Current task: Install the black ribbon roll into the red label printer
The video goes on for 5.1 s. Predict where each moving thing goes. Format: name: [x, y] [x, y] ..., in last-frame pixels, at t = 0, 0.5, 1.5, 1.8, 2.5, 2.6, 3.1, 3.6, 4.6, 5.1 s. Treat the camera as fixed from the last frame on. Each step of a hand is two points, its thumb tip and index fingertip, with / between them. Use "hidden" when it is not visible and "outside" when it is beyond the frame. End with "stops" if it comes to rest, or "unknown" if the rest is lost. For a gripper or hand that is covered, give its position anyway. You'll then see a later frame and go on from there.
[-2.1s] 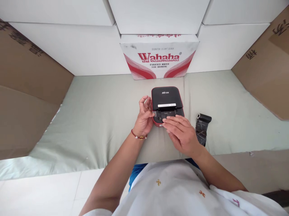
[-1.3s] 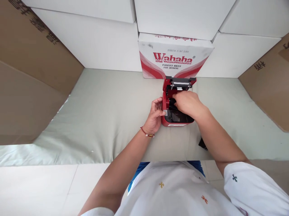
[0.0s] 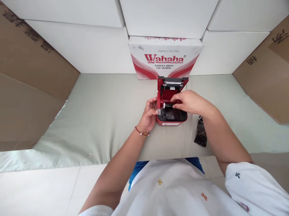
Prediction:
black ribbon roll: [170, 106] [168, 101] [183, 132] stops
black ribbon roll: [201, 129] [201, 129] [205, 122] [194, 115] [169, 100] [169, 100] [168, 103] stops
left hand: [158, 112]/[156, 100] [158, 112]/[156, 100] [158, 111]/[156, 100] [157, 111]/[156, 100] [158, 112]/[155, 103] [162, 117]/[164, 108] [171, 125]/[177, 117] [170, 126]/[175, 117] [172, 124]/[182, 119] [172, 124]/[181, 119]
right hand: [175, 105]/[170, 104] [171, 104]/[171, 104] [205, 120]/[202, 117] unknown

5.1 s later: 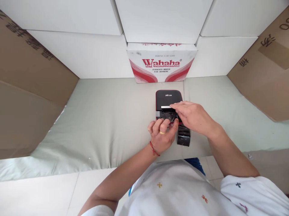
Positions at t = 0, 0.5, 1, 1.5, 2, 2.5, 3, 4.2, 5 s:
black ribbon roll: [184, 134] [184, 134] [184, 134] [184, 134] [184, 134] [184, 134] [184, 134] [201, 117] [168, 103]
black ribbon roll: [167, 106] [167, 106] [167, 106] [167, 106] [167, 106] [167, 106] [205, 112] [202, 117] [202, 117]
left hand: [172, 126]/[180, 120] [172, 125]/[180, 120] [159, 115]/[156, 99] [159, 113]/[156, 93] [160, 114]/[156, 93] [160, 113]/[157, 94] stops
right hand: [179, 111]/[169, 106] [179, 116]/[168, 109] [183, 123]/[169, 121] [183, 130]/[172, 126] [183, 114]/[174, 113] [171, 106]/[170, 106] [202, 111]/[203, 109] [201, 119]/[196, 113] [170, 103]/[166, 98]

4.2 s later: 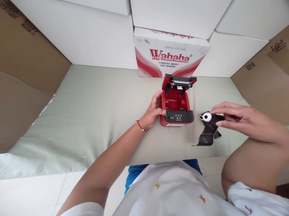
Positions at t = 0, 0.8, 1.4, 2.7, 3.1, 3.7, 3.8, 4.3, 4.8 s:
black ribbon roll: [213, 119] [173, 101] [175, 103] [175, 103] [175, 103] [175, 103] [175, 103] [173, 103] [175, 101]
left hand: [166, 111]/[164, 91] [166, 112]/[164, 92] [173, 115]/[164, 95] unknown
right hand: [213, 121]/[205, 114] [175, 101]/[171, 95] [183, 125]/[175, 120] [189, 112]/[180, 111] [177, 126]/[168, 122] [177, 129]/[165, 127] [179, 124]/[168, 122] [177, 103]/[175, 103] [177, 101]/[175, 97]

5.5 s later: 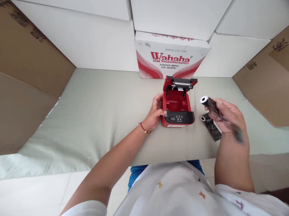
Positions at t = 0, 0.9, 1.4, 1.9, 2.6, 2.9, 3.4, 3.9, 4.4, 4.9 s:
black ribbon roll: [207, 120] [222, 139] [177, 105] [174, 101] [175, 105] stops
left hand: [166, 112]/[163, 94] [166, 112]/[163, 94] [167, 110]/[163, 97] [177, 129]/[184, 120] [178, 129]/[188, 122] [178, 128]/[188, 123] [177, 126]/[187, 122] [178, 126]/[189, 122] [168, 121]/[173, 113] [165, 113]/[157, 91]

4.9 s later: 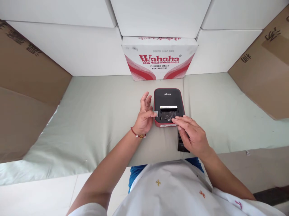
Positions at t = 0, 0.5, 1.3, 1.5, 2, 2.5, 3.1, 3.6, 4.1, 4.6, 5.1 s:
black ribbon roll: [182, 143] [182, 143] [182, 143] [182, 143] [182, 143] [189, 119] [168, 101] [167, 104] stops
black ribbon roll: [167, 105] [167, 105] [171, 101] [202, 99] [200, 123] [203, 119] stops
left hand: [157, 113]/[149, 92] [157, 114]/[152, 95] [157, 113]/[154, 97] [157, 113]/[155, 97] [157, 113]/[154, 97] [157, 113]/[154, 97] [157, 112]/[154, 97] [157, 112]/[154, 98] [165, 119]/[157, 99] [165, 119]/[152, 96] [164, 119]/[156, 99]
right hand: [181, 127]/[171, 121] [179, 119]/[172, 117] [174, 105]/[171, 100] [199, 104]/[197, 99] [193, 117]/[189, 114] [192, 123]/[184, 117] [172, 101]/[167, 97] [171, 119]/[164, 119] [173, 123]/[165, 122] [177, 84]/[176, 67] [180, 107]/[174, 107]

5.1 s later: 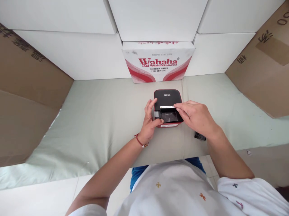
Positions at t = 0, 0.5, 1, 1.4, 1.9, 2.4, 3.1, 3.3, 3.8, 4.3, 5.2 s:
black ribbon roll: [167, 105] [167, 105] [167, 105] [167, 105] [167, 105] [165, 104] [201, 104] [194, 117] [192, 124] stops
black ribbon roll: [200, 136] [200, 136] [200, 136] [200, 136] [200, 136] [200, 136] [200, 136] [200, 136] [203, 117] [190, 113] [164, 104]
right hand: [179, 108]/[173, 108] [180, 110]/[174, 109] [168, 127]/[161, 122] [170, 126]/[161, 122] [170, 125]/[162, 123] [170, 102]/[169, 104] [197, 106]/[195, 105] [192, 115]/[192, 115] [203, 118]/[199, 113] unknown

